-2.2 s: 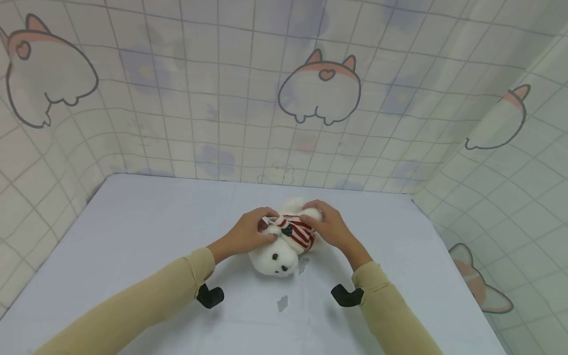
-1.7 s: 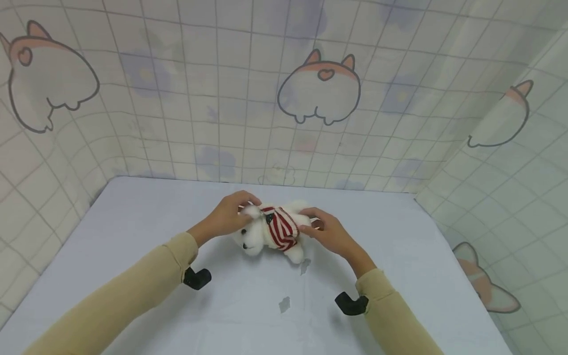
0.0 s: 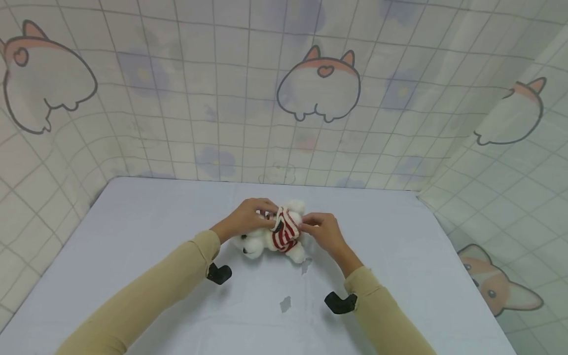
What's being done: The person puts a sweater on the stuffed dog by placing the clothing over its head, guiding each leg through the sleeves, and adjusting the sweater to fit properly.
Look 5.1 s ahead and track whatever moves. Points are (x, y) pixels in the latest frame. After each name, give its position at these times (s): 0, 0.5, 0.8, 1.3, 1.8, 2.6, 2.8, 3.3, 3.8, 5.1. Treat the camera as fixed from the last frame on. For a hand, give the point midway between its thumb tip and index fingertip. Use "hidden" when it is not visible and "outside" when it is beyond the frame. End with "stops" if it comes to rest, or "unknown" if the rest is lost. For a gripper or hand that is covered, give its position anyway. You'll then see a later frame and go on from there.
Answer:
right hand: (297, 222) (290, 219) (287, 215) (286, 216) (288, 213) (300, 207) (295, 208) (289, 214) (291, 208) (288, 213)

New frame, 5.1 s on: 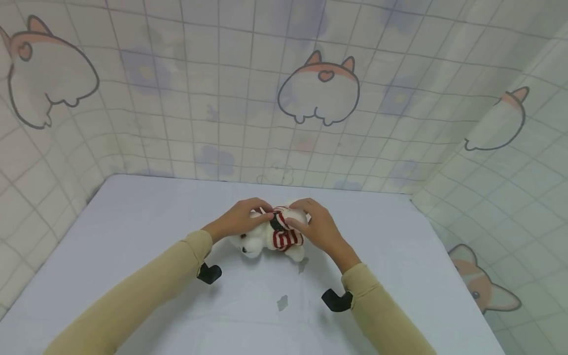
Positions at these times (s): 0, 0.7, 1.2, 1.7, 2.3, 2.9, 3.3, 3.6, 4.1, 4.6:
white stuffed dog: (273, 234) (270, 232) (272, 229) (273, 211) (274, 212) (272, 213) (275, 212) (274, 209) stops
red and white striped sweater: (285, 232) (283, 230) (283, 228) (278, 215) (274, 222) (271, 220) (271, 218) stops
left hand: (273, 213) (249, 213) (253, 211) (255, 189) (274, 197) (273, 190) (271, 196) (271, 189) (263, 206) (259, 222)
right hand: (287, 213) (295, 202) (297, 201) (302, 195) (293, 218) (286, 224) (283, 231) (277, 231) (281, 224) (280, 224)

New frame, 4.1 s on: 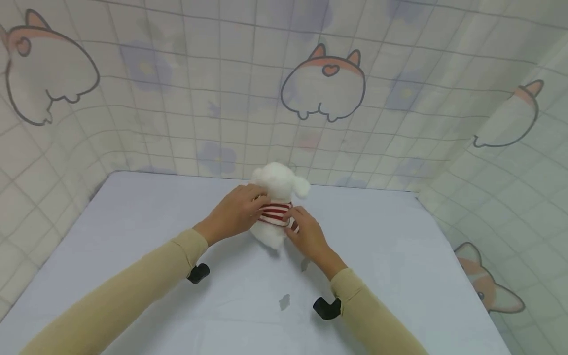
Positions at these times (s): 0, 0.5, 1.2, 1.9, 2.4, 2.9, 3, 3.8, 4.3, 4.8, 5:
left hand: (266, 204) (261, 220) (258, 218) (258, 223) (263, 227) (262, 225) (261, 214) (265, 213) (263, 209) stops
right hand: (284, 223) (283, 223) (285, 221) (282, 227) (277, 231) (278, 226) (281, 215) (277, 210) (278, 207) (277, 203) (278, 202)

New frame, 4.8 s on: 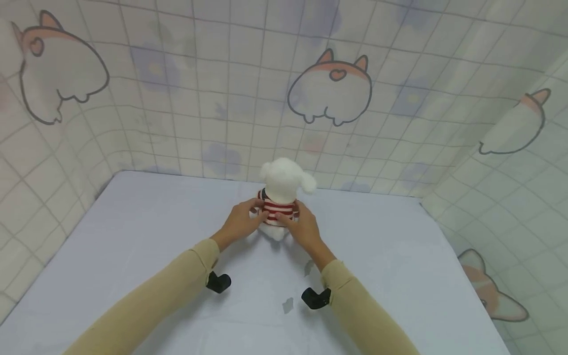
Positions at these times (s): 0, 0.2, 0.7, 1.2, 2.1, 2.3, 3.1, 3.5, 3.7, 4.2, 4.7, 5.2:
white stuffed dog: (280, 199) (284, 199) (296, 199) (303, 202) (291, 198) (286, 191) (300, 199) (297, 198) (293, 203) (287, 208) (290, 210) (287, 197)
red and white striped sweater: (279, 211) (281, 211) (295, 211) (299, 212) (286, 207) (281, 200) (296, 206) (293, 208) (289, 217) (286, 226) (288, 228) (285, 214)
left hand: (268, 207) (270, 209) (285, 211) (277, 200) (279, 206) (274, 201) (286, 201) (280, 199) (279, 204) (276, 206) (279, 212) (276, 200)
right hand: (282, 205) (283, 204) (297, 203) (305, 208) (299, 205) (300, 204) (301, 202) (301, 204) (297, 210) (294, 212) (301, 221) (298, 206)

